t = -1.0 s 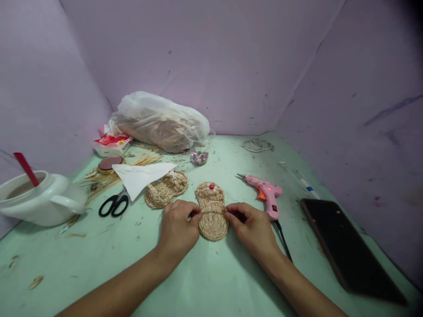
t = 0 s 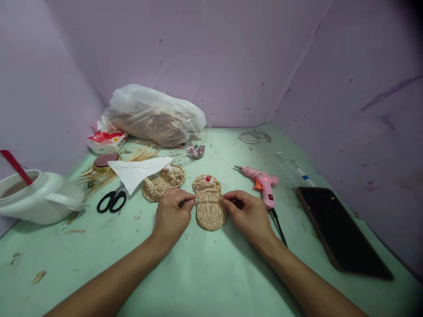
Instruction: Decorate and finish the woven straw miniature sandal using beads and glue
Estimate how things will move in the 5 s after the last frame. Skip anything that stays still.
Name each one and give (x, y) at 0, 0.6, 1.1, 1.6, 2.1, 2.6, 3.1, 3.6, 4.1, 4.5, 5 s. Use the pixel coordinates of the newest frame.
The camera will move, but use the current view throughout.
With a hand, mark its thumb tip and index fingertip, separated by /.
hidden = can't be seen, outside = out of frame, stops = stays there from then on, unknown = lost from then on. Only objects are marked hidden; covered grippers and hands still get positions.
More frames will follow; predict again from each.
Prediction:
twisted straw strand: (210, 201) (211, 211) (212, 212) (212, 213) (212, 213) (208, 210) (214, 215) stops
left hand: (193, 199)/(196, 200) (191, 210)/(197, 213) (194, 214)/(199, 216) (195, 213)/(200, 214) (195, 214)/(201, 215) (181, 215)/(189, 204) (207, 217)/(214, 221) (206, 218)/(211, 222) (208, 221)/(215, 226) stops
right hand: (226, 201)/(222, 199) (231, 212)/(228, 214) (228, 215)/(225, 217) (228, 216)/(225, 217) (228, 216)/(227, 217) (224, 216)/(225, 214) (221, 215)/(219, 198) (212, 222)/(213, 218) stops

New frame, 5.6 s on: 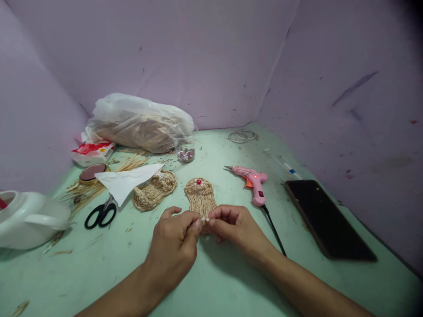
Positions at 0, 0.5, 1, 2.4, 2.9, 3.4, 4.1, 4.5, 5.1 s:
twisted straw strand: (204, 220) (204, 223) (202, 228) (205, 230) (204, 230) (205, 230) (205, 229) (204, 226) (210, 246)
left hand: (198, 220)/(204, 230) (199, 226)/(207, 228) (198, 232)/(204, 237) (199, 228)/(202, 244) (198, 227)/(202, 241) (198, 230)/(204, 241) (197, 229)/(199, 237) (197, 226)/(197, 235) (203, 221)/(199, 230)
right hand: (207, 225)/(208, 223) (206, 225)/(204, 225) (209, 234)/(201, 235) (210, 232)/(205, 240) (209, 230)/(204, 235) (210, 232)/(207, 237) (215, 233)/(212, 236) (212, 216)/(213, 214) (205, 225)/(206, 228)

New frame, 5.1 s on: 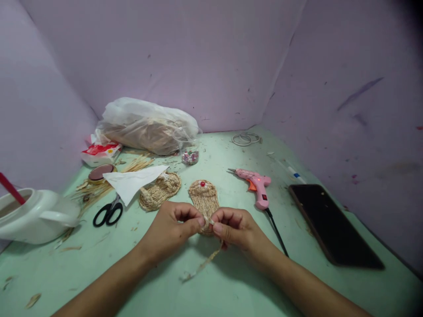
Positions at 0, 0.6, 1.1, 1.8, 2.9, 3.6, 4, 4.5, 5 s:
twisted straw strand: (215, 247) (208, 223) (202, 240) (211, 225) (241, 268) (241, 266) (246, 265) (236, 268) (238, 267)
left hand: (207, 221)/(203, 230) (205, 222)/(203, 234) (189, 218)/(185, 227) (196, 204)/(187, 227) (195, 204)/(188, 237) (204, 222)/(200, 228) (198, 220)/(197, 228) (205, 222)/(202, 227) (202, 219)/(201, 228)
right hand: (210, 226)/(211, 228) (210, 222)/(213, 226) (214, 244)/(205, 251) (208, 224)/(211, 227) (206, 221)/(209, 237) (209, 214)/(212, 234) (211, 215)/(212, 234) (211, 215)/(215, 233) (210, 216)/(211, 234)

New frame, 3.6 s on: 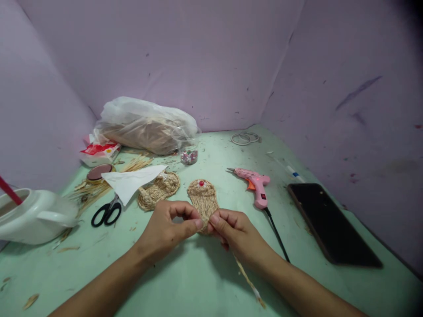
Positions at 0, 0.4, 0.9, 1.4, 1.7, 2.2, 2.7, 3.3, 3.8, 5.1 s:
twisted straw strand: (239, 265) (245, 265) (234, 267) (236, 266) (239, 256) (222, 240) (207, 224) (241, 259) (238, 224) (225, 234)
left hand: (203, 221)/(198, 227) (197, 219)/(196, 227) (203, 221)/(201, 226) (200, 218)/(200, 227) (201, 223)/(200, 235) (198, 221)/(201, 228) (207, 221)/(205, 227) (196, 239)/(207, 241) (197, 217)/(195, 237) (228, 267)/(214, 264)
right hand: (207, 214)/(211, 234) (210, 214)/(211, 234) (210, 215)/(214, 233) (208, 215)/(210, 233) (209, 228)/(218, 245) (208, 224)/(204, 244) (215, 229)/(211, 224) (211, 231)/(222, 248) (209, 226)/(203, 216) (226, 197)/(217, 199)

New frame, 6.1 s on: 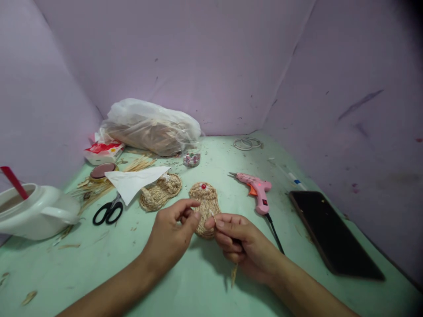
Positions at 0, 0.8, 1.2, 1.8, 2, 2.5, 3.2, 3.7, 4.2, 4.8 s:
twisted straw strand: (232, 255) (225, 250) (229, 250) (232, 258) (233, 259) (229, 266) (225, 275) stops
black-handled scissors: (112, 208) (112, 208) (114, 207) (144, 213) (161, 216) (192, 235) (195, 238) (192, 235) (195, 236) (150, 203)
left hand: (200, 214)/(202, 207) (109, 200)/(107, 208) (105, 218)/(110, 213) unknown
right hand: (214, 222)/(208, 227) (210, 222)/(215, 235) (211, 221)/(216, 235) (220, 213)/(220, 219) (222, 213)/(223, 218) (216, 220)/(217, 228) (208, 231)/(213, 241) (208, 228)/(213, 238) stops

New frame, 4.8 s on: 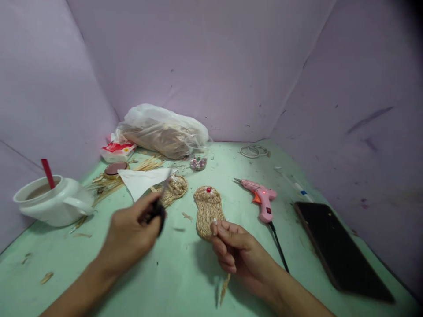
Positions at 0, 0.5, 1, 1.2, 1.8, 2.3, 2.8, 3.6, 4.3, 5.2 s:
twisted straw strand: (227, 273) (231, 256) (236, 262) (237, 263) (236, 265) (217, 270) (214, 272) (215, 267) stops
black-handled scissors: (159, 201) (127, 197) (130, 200) stops
left hand: (160, 215)/(163, 199) (126, 200)/(122, 206) (208, 218)/(211, 223) (213, 225)/(214, 231) (211, 223)/(212, 231) (207, 228)/(206, 235) (207, 232)/(207, 239) (211, 226)/(213, 225) (213, 228)/(213, 239) (210, 228)/(213, 239)
right hand: (215, 228)/(217, 237) (213, 226)/(211, 229) (216, 223)/(220, 233) (215, 224)/(218, 234) (212, 223)/(214, 232) (212, 231)/(210, 235) (213, 236)/(209, 244) (219, 228)/(217, 234) (220, 233)/(212, 235) (220, 234)/(210, 233)

